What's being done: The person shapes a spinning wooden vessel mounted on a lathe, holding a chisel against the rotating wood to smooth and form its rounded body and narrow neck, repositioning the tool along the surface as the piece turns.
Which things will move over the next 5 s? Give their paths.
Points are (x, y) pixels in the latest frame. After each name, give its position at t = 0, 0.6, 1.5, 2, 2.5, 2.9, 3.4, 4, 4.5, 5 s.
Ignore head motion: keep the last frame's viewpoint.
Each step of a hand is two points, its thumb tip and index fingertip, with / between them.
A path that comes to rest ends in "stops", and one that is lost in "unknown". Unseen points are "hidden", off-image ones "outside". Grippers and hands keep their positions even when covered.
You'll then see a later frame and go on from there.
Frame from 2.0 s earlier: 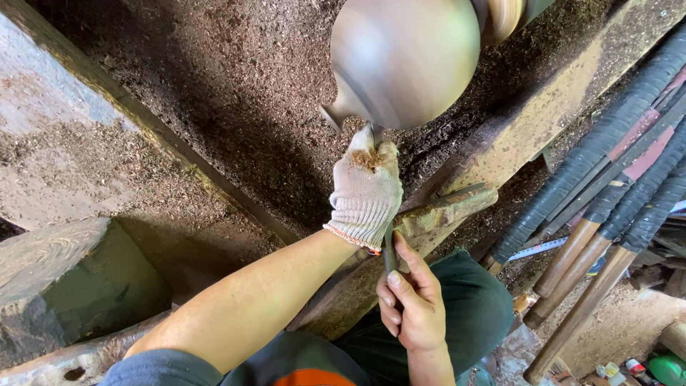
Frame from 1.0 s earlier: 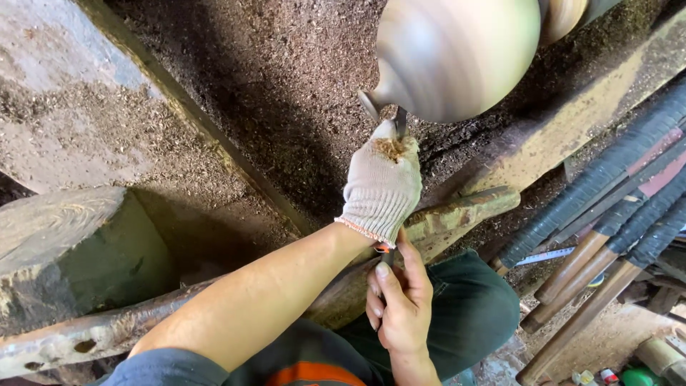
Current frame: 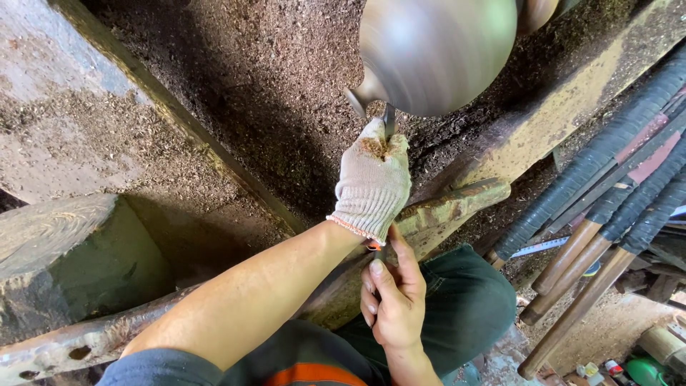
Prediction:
flat steel chisel with square tip: (382, 214) (387, 216) (389, 216) (398, 216) (407, 214) (416, 214) (432, 210) (396, 216) (384, 219) (387, 214)
left hand: (401, 138)/(402, 136) (408, 136)/(410, 130) (417, 140)/(418, 135) (423, 145)/(422, 139) (431, 146)/(430, 141) (438, 148)/(439, 140) (454, 156)/(451, 155) (419, 143)/(424, 147) (404, 140)/(409, 137) (428, 157)/(429, 154)
right hand: (375, 265)/(389, 227) (382, 267)/(396, 227) (386, 266)/(401, 230) (392, 269)/(408, 234) (406, 265)/(424, 234) (419, 263)/(437, 232) (434, 260)/(454, 231) (391, 266)/(409, 234) (386, 268)/(396, 233) (413, 278)/(414, 239)

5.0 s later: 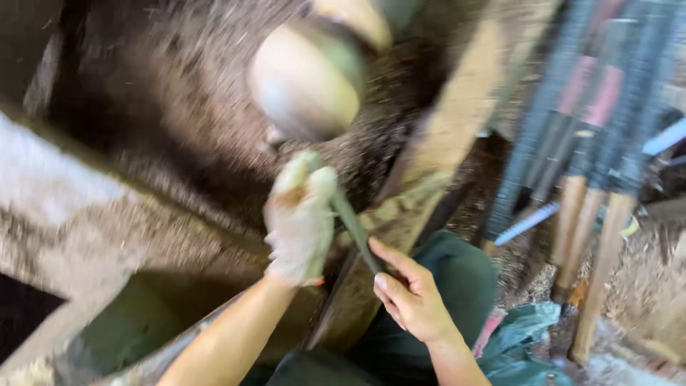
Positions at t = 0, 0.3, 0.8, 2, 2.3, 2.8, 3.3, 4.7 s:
flat steel chisel with square tip: (354, 227) (436, 197) (512, 54) (560, 69) stops
flat steel chisel with rounded tip: hidden (518, 70) (518, 70) outside (397, 360) (311, 267) (297, 233) (281, 224)
long wooden tool rest bar with holes: (257, 295) (257, 295) (257, 295) (246, 333) (235, 306) (218, 302) stops
left hand: (326, 171)/(328, 169) (268, 116)/(241, 91) (259, 156)/(242, 166) (287, 366)/(230, 348) (279, 348)/(255, 291) (301, 181)/(310, 193) (309, 154)/(321, 180) (286, 149)/(297, 169)
right hand: (380, 277)/(376, 242) (469, 269)/(468, 233) (510, 98)/(517, 67) (648, 360)/outside (399, 338)/(404, 303) (341, 278)/(339, 215) (333, 282)/(340, 228) (333, 276)/(342, 228)

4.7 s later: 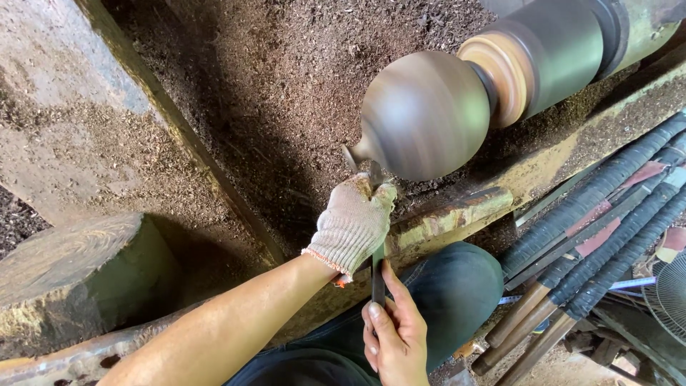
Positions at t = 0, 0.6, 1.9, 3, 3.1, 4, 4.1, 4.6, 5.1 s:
flat steel chisel with rounded tip: (377, 263) (376, 264) (381, 266) (385, 272) (384, 272) (382, 264) (383, 265) (413, 265) (413, 268)
long wooden tool rest bar with holes: (263, 287) (263, 287) (263, 287) (263, 287) (263, 287) (263, 287) (263, 287) (263, 287) (276, 311)
left hand: (391, 189)/(383, 205) (388, 186)/(386, 206) (392, 188)/(379, 199) (397, 189)/(388, 197) (397, 188)/(388, 197) (393, 185)/(387, 187) (392, 185)/(388, 190) (400, 212)/(401, 218) (396, 283)/(360, 247)
right hand: (371, 306)/(385, 263) (370, 306)/(383, 265) (381, 308)/(389, 267) (380, 310)/(396, 267) (381, 308)/(395, 266) (383, 307)/(394, 265) (384, 308)/(395, 265) (425, 307)/(431, 269) (433, 313)/(434, 281)

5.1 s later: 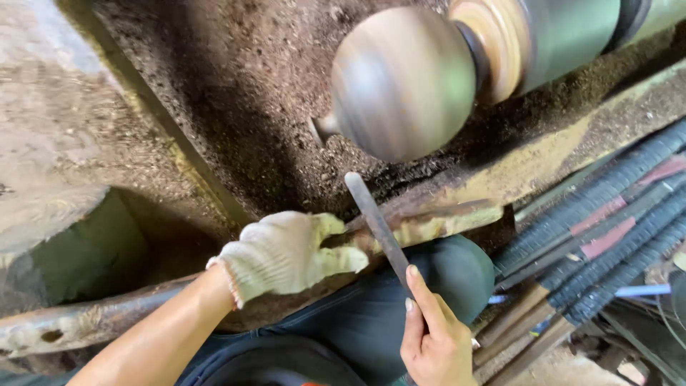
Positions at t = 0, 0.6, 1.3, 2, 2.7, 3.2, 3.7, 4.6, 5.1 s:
flat steel chisel with rounded tip: (392, 252) (390, 220) (389, 214) (388, 213) (391, 214) (390, 214) (388, 214) (380, 228) (377, 233)
long wooden tool rest bar with holes: (241, 284) (232, 266) stops
left hand: (366, 264)/(337, 226) (355, 164)/(357, 168) (360, 166)/(353, 176) (358, 160)/(353, 172) (363, 158)/(362, 167) (359, 158)/(361, 167) (359, 163)/(358, 175) (361, 163)/(364, 174) (364, 163)/(364, 174)
right hand: (411, 302)/(413, 268) (417, 266)/(408, 234) (411, 259)/(408, 228) (412, 263)/(411, 227) (411, 262)/(412, 228) (410, 263)/(412, 229) (410, 261)/(409, 231) (391, 277)/(399, 244) (385, 287)/(394, 252)

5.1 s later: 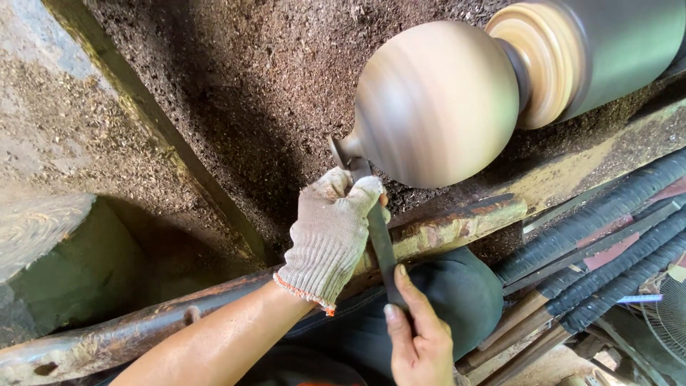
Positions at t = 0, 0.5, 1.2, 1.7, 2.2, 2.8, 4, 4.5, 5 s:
flat steel chisel with rounded tip: (386, 255) (381, 256) (376, 259) (375, 257) (374, 261) (366, 269) stops
right hand: (392, 308)/(402, 271) (381, 310)/(393, 274) (371, 318)/(384, 276) (368, 313)/(382, 274) (370, 315)/(384, 274) (359, 329)/(374, 281) stops

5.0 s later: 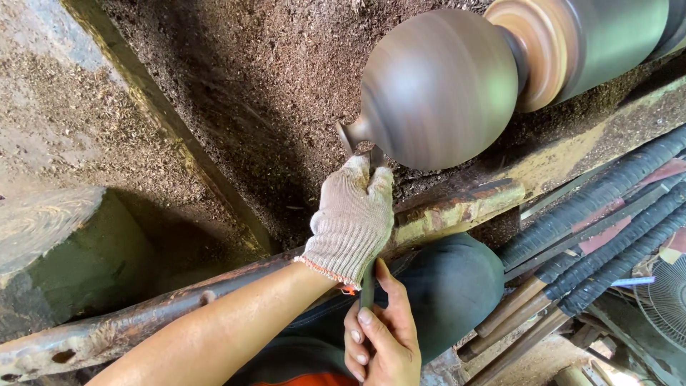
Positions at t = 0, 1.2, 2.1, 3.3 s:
flat steel chisel with rounded tip: (370, 257) (365, 252) (347, 255) (355, 254)
left hand: (384, 169)/(379, 178) (370, 164)/(379, 163) (357, 167)/(356, 150) (362, 166)/(367, 158)
right hand: (364, 315)/(378, 263) (361, 304)/(376, 264) (341, 310)/(356, 260) (348, 313)/(366, 263)

